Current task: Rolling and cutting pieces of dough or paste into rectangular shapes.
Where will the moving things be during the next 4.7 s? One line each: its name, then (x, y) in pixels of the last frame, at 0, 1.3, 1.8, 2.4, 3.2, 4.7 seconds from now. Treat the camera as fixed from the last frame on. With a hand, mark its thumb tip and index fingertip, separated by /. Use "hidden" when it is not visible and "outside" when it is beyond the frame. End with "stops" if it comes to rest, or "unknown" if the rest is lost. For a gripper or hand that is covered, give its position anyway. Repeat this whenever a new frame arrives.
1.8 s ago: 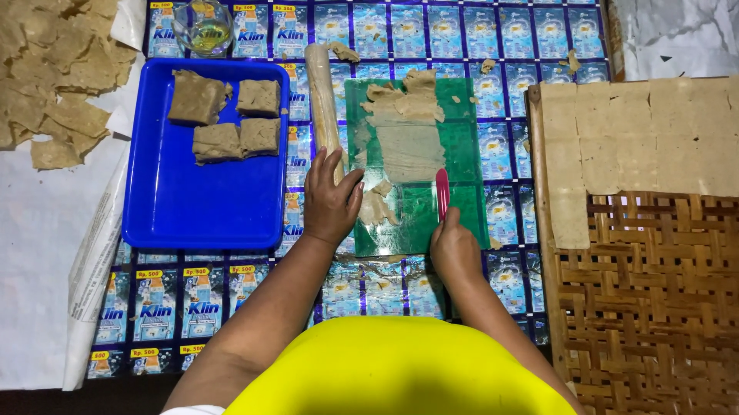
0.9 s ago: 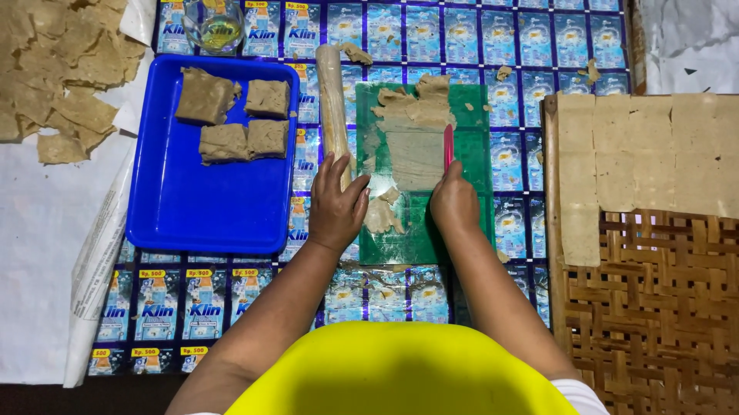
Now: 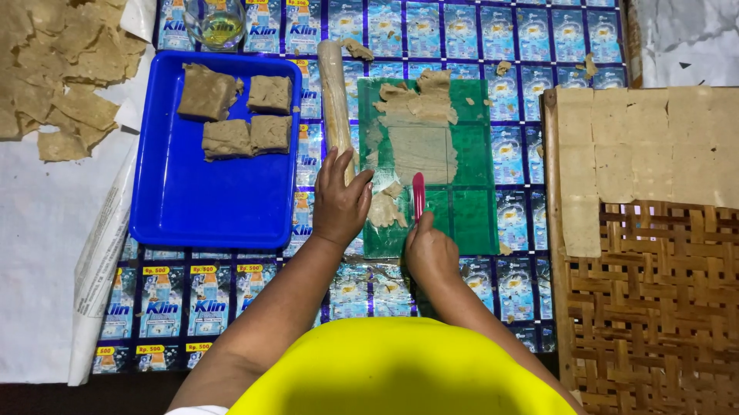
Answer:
pink plastic spatula: (419, 211) (474, 205) (471, 177) (484, 128) (486, 139) (444, 182)
thin dough trimming: (451, 156) (451, 156) (444, 164) (476, 100) stops
left hand: (369, 183)/(371, 173) (365, 183)/(368, 174) (362, 181)/(365, 173) (362, 181)/(365, 173) (359, 178)/(361, 168) (378, 152)/(405, 162)
right hand: (415, 229)/(423, 226) (480, 223)/(480, 195) (480, 190)/(467, 168) (493, 140)/(490, 139) (501, 148)/(498, 143) (461, 191)/(456, 181)

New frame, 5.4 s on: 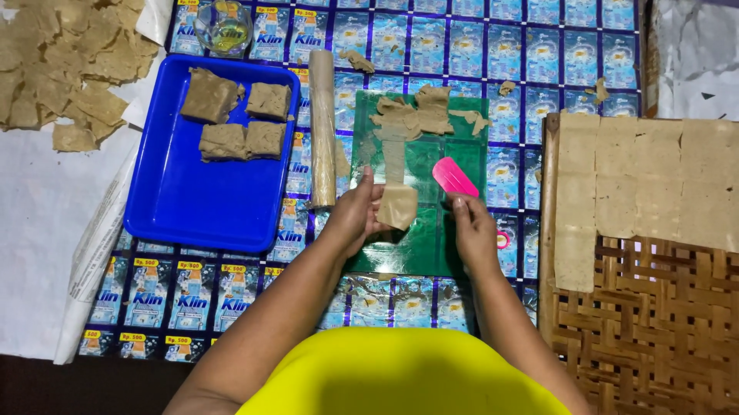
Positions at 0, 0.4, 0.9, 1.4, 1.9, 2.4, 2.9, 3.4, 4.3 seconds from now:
pink plastic spatula: (469, 196) (472, 185) (472, 185) (472, 185) (472, 185) (472, 185) (478, 178) (430, 224) (492, 128)
rectangular dough slice: (397, 206) (442, 235) (565, 280) (639, 246) (642, 250) (628, 249) stops
ragged sheet of dough: (413, 116) (413, 116) (413, 116) (413, 116) (413, 116) (413, 116) (413, 116) (413, 116) (433, 107)
small dough scrap: (370, 210) (370, 210) (370, 210) (370, 210) (370, 210) (370, 210) (370, 210) (388, 196) (417, 141)
left hand: (363, 167)/(397, 189) (411, 180)/(432, 206) (496, 239)/(503, 237) (506, 249)/(518, 245) (510, 249)/(521, 247) (509, 250)/(519, 247) (459, 247)/(462, 234) (389, 226)/(382, 201) (413, 105)/(402, 67)
right hand: (455, 203)/(446, 198) (502, 226)/(464, 225) (615, 275)/(585, 264) (691, 262)/(671, 249) (693, 264)/(671, 250) (687, 267)/(683, 259) (491, 206)/(494, 181) (448, 236)/(436, 225) (501, 129)/(498, 141)

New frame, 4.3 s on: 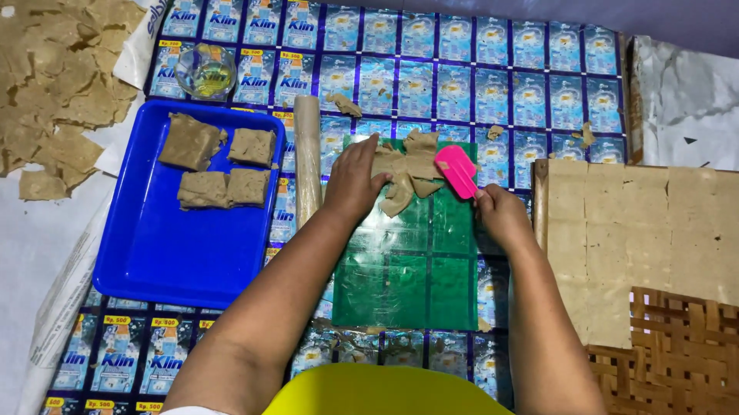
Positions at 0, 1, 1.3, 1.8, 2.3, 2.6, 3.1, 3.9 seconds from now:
pink plastic spatula: (470, 190) (476, 183) (476, 183) (476, 183) (476, 183) (476, 183) (481, 189) (497, 183)
wooden rolling pin: (307, 171) (307, 171) (307, 171) (307, 171) (307, 171) (307, 171) (319, 186) (408, 185)
ragged sheet of dough: (410, 169) (400, 170) (400, 181) (404, 179) (401, 174) (398, 179) (406, 186) (406, 186)
left hand: (388, 174)/(376, 137) (377, 168)/(375, 156) (405, 197)/(386, 152) (393, 199)/(399, 170) (396, 191)/(398, 162) (395, 194)/(398, 164) (309, 243)/(289, 198) (381, 156)/(370, 169)
right hand: (478, 195)/(476, 205) (412, 168)/(437, 159) (415, 182)/(434, 148) (406, 199)/(400, 176) (420, 123)/(415, 160) (399, 142)/(403, 164) (484, 176)/(482, 195) (447, 166)/(452, 181)

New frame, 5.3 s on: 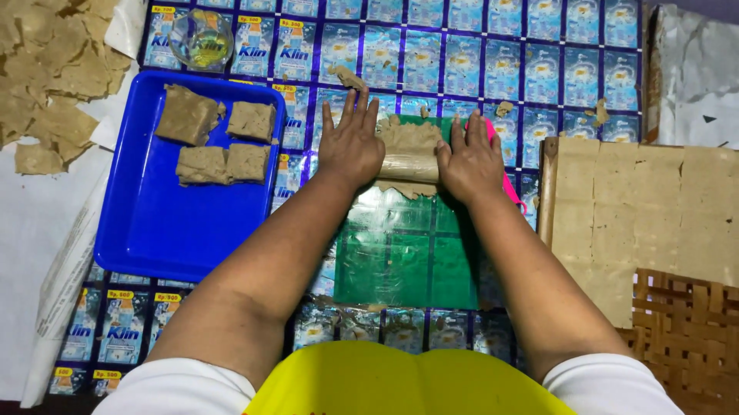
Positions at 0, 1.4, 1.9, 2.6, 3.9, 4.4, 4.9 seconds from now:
wooden rolling pin: (409, 168) (401, 167) (400, 173) (411, 214) (404, 196) (410, 208) (411, 225)
left hand: (370, 137)/(375, 101) (370, 116)/(360, 87) (362, 145)/(360, 110) (379, 223)/(372, 188) (375, 188)/(370, 156) (382, 207)/(375, 174) (382, 244)/(373, 204)
right hand: (440, 144)/(457, 122) (432, 127)/(448, 99) (428, 150)/(445, 124) (437, 225)/(471, 190) (431, 188)/(452, 154) (436, 211)/(466, 175) (429, 252)/(465, 213)

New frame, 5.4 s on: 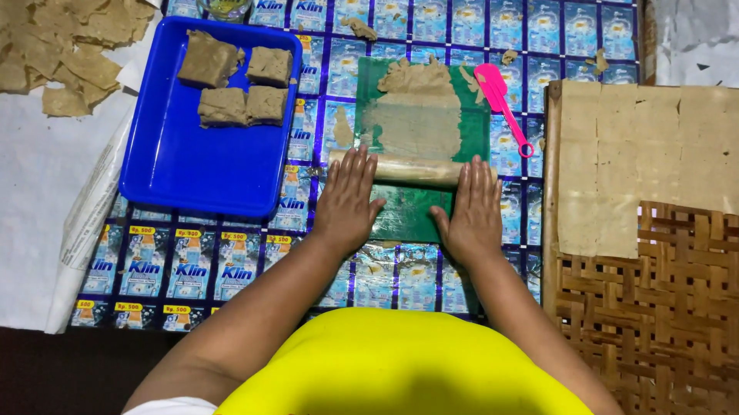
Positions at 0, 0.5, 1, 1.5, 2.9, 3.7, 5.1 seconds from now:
pink plastic spatula: (503, 106) (503, 106) (503, 106) (503, 106) (503, 106) (503, 106) (489, 148)
wooden rolling pin: (415, 172) (411, 144) (412, 96) (412, 107) (387, 219) (398, 222) (304, 126)
left hand: (386, 195)/(373, 158) (388, 136)/(374, 101) (384, 27)/outside (371, 78)/(368, 34) (351, 218)/(343, 180) (362, 233)/(356, 195) (313, 191)/(290, 162)
right hand: (430, 206)/(465, 166) (432, 150)/(465, 114) (444, 40)/(466, 7) (443, 77)/(460, 48) (424, 216)/(444, 179) (427, 233)/(454, 197) (486, 152)/(487, 151)

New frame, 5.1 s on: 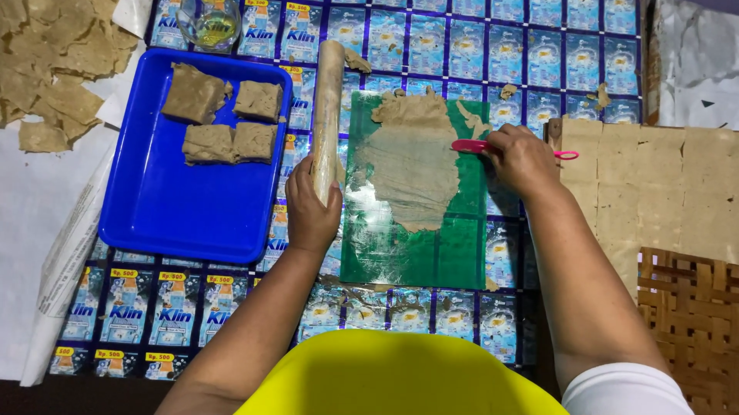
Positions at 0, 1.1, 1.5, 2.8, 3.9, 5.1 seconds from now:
pink plastic spatula: (497, 149) (411, 140) (486, 179) (459, 200) (440, 230) (414, 237)
right hand: (493, 152)/(493, 152) (408, 146)/(406, 142) (482, 186)/(484, 180) (451, 206)/(457, 203) (439, 228)/(449, 229) (412, 238)/(422, 239)

